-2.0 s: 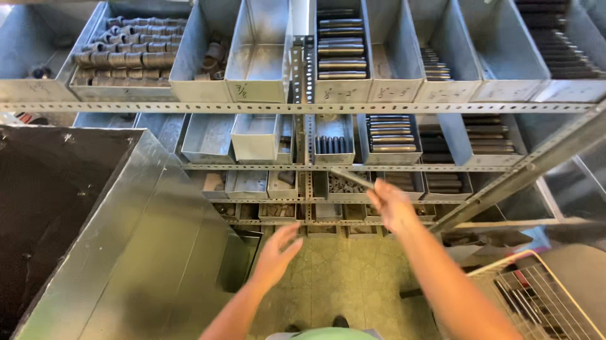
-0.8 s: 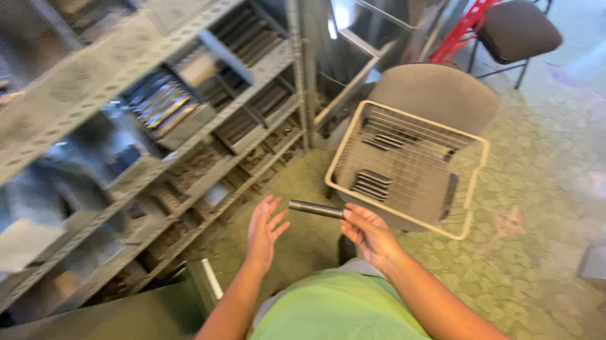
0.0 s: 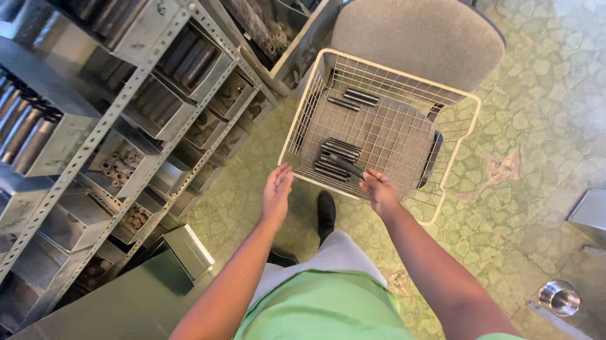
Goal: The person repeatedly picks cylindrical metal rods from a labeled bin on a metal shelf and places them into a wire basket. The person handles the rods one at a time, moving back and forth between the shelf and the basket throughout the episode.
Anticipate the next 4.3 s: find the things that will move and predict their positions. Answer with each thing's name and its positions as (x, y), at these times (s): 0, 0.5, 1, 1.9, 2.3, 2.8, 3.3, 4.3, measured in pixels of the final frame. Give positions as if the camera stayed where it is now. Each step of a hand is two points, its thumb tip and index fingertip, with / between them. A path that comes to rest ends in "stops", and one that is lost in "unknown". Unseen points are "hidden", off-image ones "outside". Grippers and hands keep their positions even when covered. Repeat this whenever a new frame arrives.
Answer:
dark threaded metal rod: (347, 167) (334, 161) stops
left hand: (291, 174)/(287, 165) (295, 188)/(289, 182) (289, 202)/(282, 191) (164, 278)/(161, 259) outside/(73, 339) outside outside outside
right hand: (365, 173)/(369, 170) (348, 162)/(353, 162) (361, 167)/(363, 163) (220, 220)/(217, 206) (104, 310)/(96, 293) outside/(27, 338) outside outside

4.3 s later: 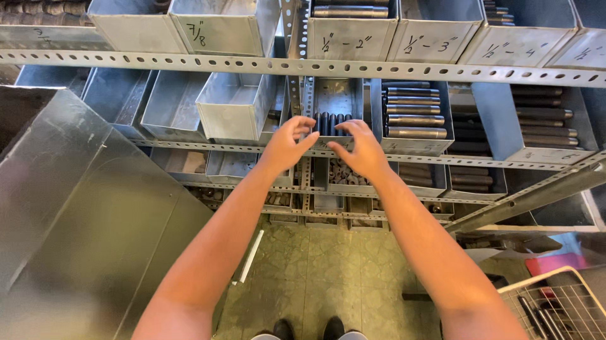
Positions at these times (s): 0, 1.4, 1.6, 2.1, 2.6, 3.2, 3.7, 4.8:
dark threaded metal rod: (348, 121) hidden (347, 122) (334, 111) (319, 160) (321, 273) (412, 335) outside
left hand: (318, 135)/(314, 123) (351, 116)/(345, 113) (350, 113)/(345, 113) (336, 96)/(332, 93) (282, 147)/(283, 143) (274, 254)/(280, 238) (380, 312)/(377, 299) outside/(477, 338)
right hand: (328, 144)/(335, 127) (323, 173)/(333, 140) (321, 173)/(331, 138) (319, 167)/(327, 134) (344, 192)/(360, 170) (390, 307)/(387, 270) outside outside

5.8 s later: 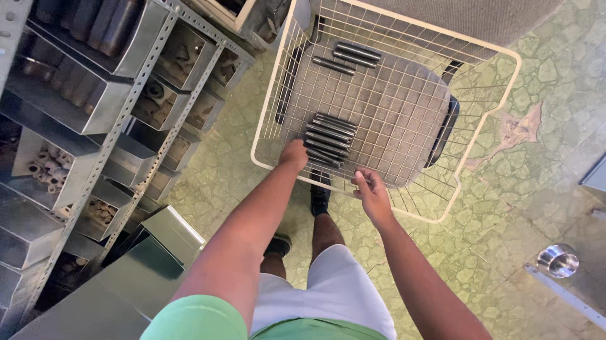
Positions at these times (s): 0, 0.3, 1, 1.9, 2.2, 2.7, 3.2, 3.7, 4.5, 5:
left hand: (305, 149)/(303, 144) (298, 160)/(302, 147) (216, 299)/(207, 272) outside outside outside outside outside outside outside
right hand: (358, 173)/(357, 169) (358, 174)/(358, 168) (265, 247)/(260, 219) outside outside outside outside outside outside outside

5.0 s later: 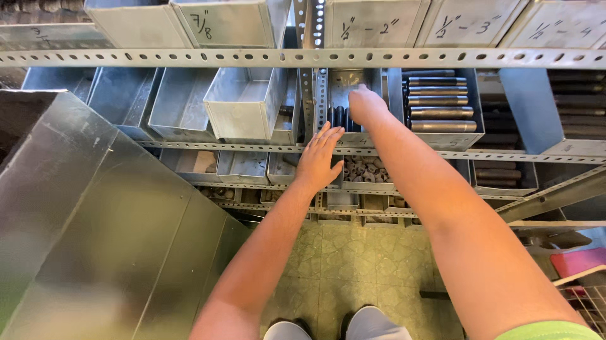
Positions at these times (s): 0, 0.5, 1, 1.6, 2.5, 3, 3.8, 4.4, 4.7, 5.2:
dark threaded metal rod: (356, 115) (358, 117) (388, 151) (398, 235) outside outside outside outside stops
left hand: (342, 162)/(344, 129) (340, 165)/(342, 129) (340, 239)/(329, 205) (333, 306)/(321, 264) outside outside outside outside outside outside/(439, 318)
right hand: (357, 108)/(358, 104) (356, 105)/(355, 100) (427, 154)/(431, 154) (432, 270)/(428, 261) outside outside outside outside outside outside/(533, 325)

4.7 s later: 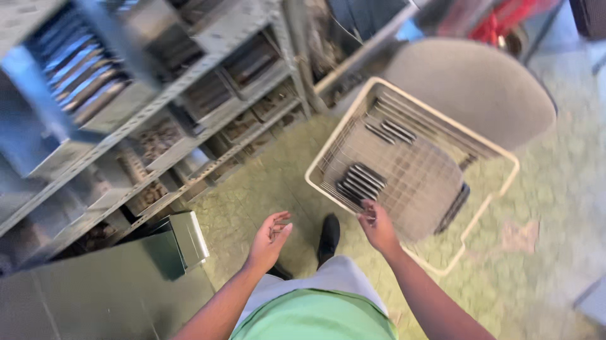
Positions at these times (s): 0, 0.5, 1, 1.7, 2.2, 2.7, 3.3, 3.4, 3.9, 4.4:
dark threaded metal rod: (62, 135) (62, 135) (62, 135) (62, 135) (62, 135) (62, 135) (76, 113) (79, 111) (68, 118) (47, 130)
left hand: (290, 227)/(287, 213) (189, 265)/(189, 247) (82, 319)/(85, 301) (64, 322)/(71, 305) (84, 256)/(81, 245) (55, 178)/(9, 162) (82, 172)/(34, 153) (79, 173)/(31, 153) (75, 177)/(33, 158) (67, 183)/(30, 156)
right hand: (359, 215)/(363, 202) (247, 222)/(244, 205) (136, 273)/(136, 255) (108, 286)/(112, 270) (76, 240)/(74, 226) (32, 162)/(21, 156) (75, 112)/(79, 108) (78, 112)/(82, 107) (47, 110)/(47, 105) (33, 120)/(28, 113)

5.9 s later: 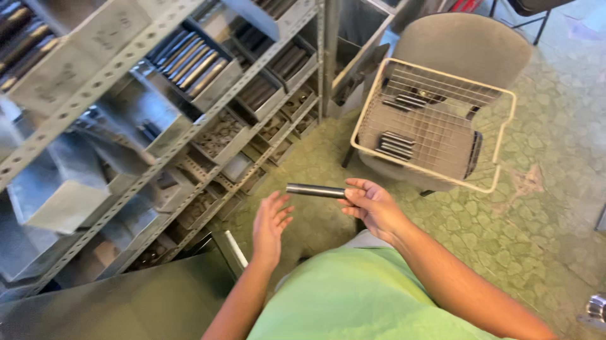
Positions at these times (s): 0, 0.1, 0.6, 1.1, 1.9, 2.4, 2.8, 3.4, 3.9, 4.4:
dark threaded metal rod: (317, 191) (327, 186) (391, 156) (396, 156) (392, 152) (392, 152) (392, 152) (392, 152) (392, 152) hidden
left hand: (264, 202)/(278, 193) (268, 193)/(284, 184) (360, 145)/(357, 145) (379, 133)/(374, 134) (389, 145)/(383, 145) (362, 164)/(358, 163) (317, 186)/(312, 182) (198, 251)/(186, 235) (177, 259)/(171, 244) (187, 219)/(179, 210)
right hand: (348, 193)/(348, 182) (359, 187)/(357, 177) (415, 160)/(416, 155) (409, 158)/(413, 157) (417, 163)/(415, 161) (410, 155)/(406, 151) (361, 132)/(353, 128) (268, 173)/(255, 152) (242, 207)/(234, 189) (208, 178)/(202, 165)

